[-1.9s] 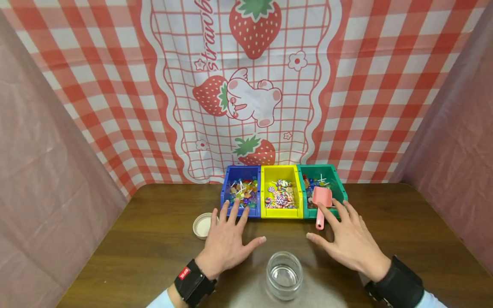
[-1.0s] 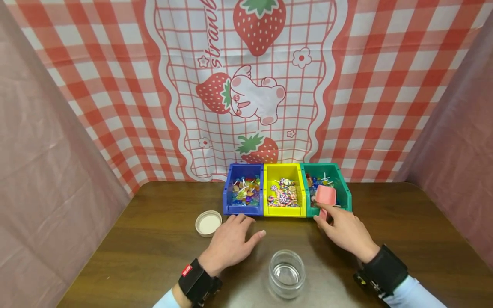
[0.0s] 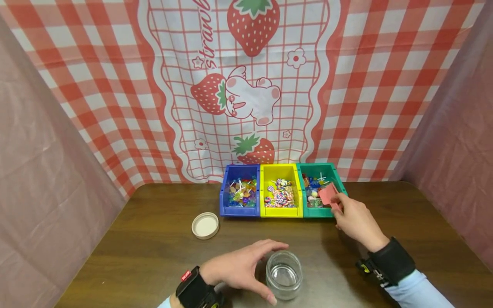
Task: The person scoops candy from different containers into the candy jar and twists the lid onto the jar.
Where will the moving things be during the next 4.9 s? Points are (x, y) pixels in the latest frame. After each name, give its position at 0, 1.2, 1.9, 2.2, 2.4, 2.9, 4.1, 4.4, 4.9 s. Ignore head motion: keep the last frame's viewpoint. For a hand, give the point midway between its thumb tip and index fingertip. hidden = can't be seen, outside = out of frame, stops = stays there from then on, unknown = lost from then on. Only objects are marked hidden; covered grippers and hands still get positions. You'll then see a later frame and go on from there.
right hand: (335, 204) (340, 196) (338, 192) (336, 192) (335, 191) (334, 191) (337, 197) (339, 198) (341, 199)

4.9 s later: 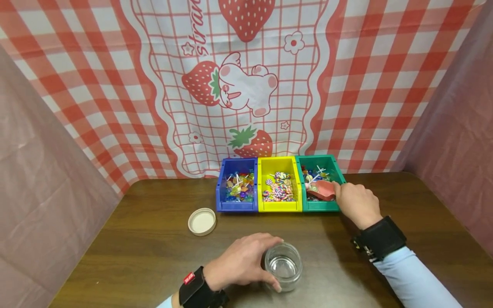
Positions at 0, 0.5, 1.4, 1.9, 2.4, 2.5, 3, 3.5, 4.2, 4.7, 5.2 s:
pink plastic scoop: (324, 190) (322, 190) (328, 180) (319, 184) (304, 213) (302, 221) (298, 246) (299, 247) (301, 240) (325, 188) (331, 190)
scoopful of pale green candies: hidden hidden (317, 177) (312, 183) (298, 218) (297, 226) (296, 251) (295, 254) (286, 268) stops
right hand: (341, 192) (337, 189) (350, 185) (344, 188) (325, 209) (323, 215) (317, 234) (315, 235) (319, 229) (343, 185) (340, 181)

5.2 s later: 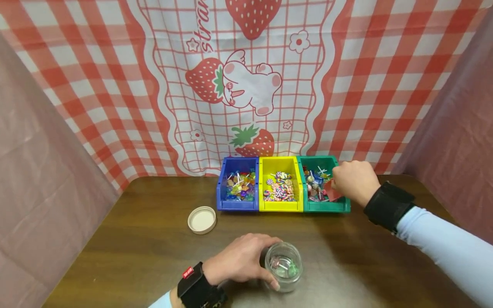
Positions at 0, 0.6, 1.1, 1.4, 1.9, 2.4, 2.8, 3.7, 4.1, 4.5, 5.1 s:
pink plastic scoop: (333, 191) (329, 192) (319, 193) (320, 192) (324, 190) (325, 187) (332, 181) (312, 212) (309, 229) (310, 235) (304, 246)
scoopful of pink, purple and yellow candies: hidden hidden hidden hidden (312, 186) (315, 183) (321, 178) (308, 214) (307, 232) (308, 239) (304, 248)
right hand: (342, 182) (339, 188) (333, 190) (337, 190) (344, 188) (346, 186) (354, 186) (333, 210) (330, 220) (328, 225) (321, 236)

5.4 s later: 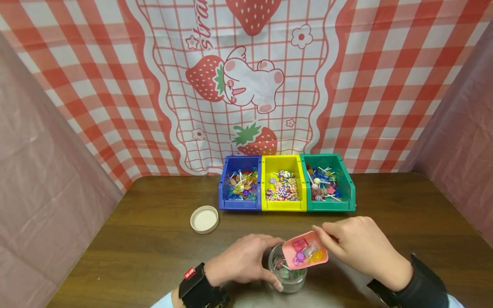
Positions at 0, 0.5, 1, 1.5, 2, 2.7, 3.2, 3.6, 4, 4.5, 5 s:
pink plastic scoop: (306, 250) (305, 250) (303, 252) (304, 251) (332, 191) hidden hidden hidden (328, 174) stops
scoopful of pink, purple and yellow candies: (306, 252) (305, 251) (292, 258) (282, 268) stops
right hand: (326, 239) (326, 240) (324, 243) (326, 241) (356, 193) (340, 176) (336, 166) (334, 170) (339, 170) stops

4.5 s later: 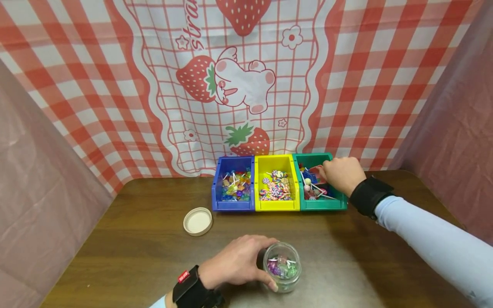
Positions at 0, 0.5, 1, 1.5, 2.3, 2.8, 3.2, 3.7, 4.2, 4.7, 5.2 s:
pink plastic scoop: (320, 173) (319, 172) (316, 174) (316, 178) (317, 177) (320, 175) (325, 169) (325, 167) (320, 176) (307, 204) (299, 239)
scoopful of blue and lilac candies: hidden hidden hidden hidden (315, 175) (317, 173) (321, 166) (321, 163) (320, 174) (306, 204) (299, 237)
right hand: (329, 172) (331, 171) (329, 173) (326, 177) (336, 174) (338, 177) (342, 170) (344, 171) (339, 178) (323, 202) (317, 229)

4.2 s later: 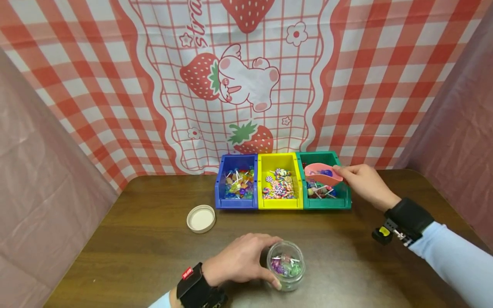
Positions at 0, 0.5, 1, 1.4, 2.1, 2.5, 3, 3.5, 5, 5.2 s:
pink plastic scoop: (324, 175) (310, 203) (302, 238) (302, 246) (302, 251) (302, 251) (306, 229) (327, 185) (324, 175) (322, 173)
scoopful of blue and lilac candies: (324, 173) (310, 203) (302, 236) (301, 247) (296, 252) (280, 258) stops
right hand: (343, 177) (327, 200) (320, 228) (317, 236) (320, 240) (320, 239) (323, 220) (346, 184) (334, 174) (332, 171)

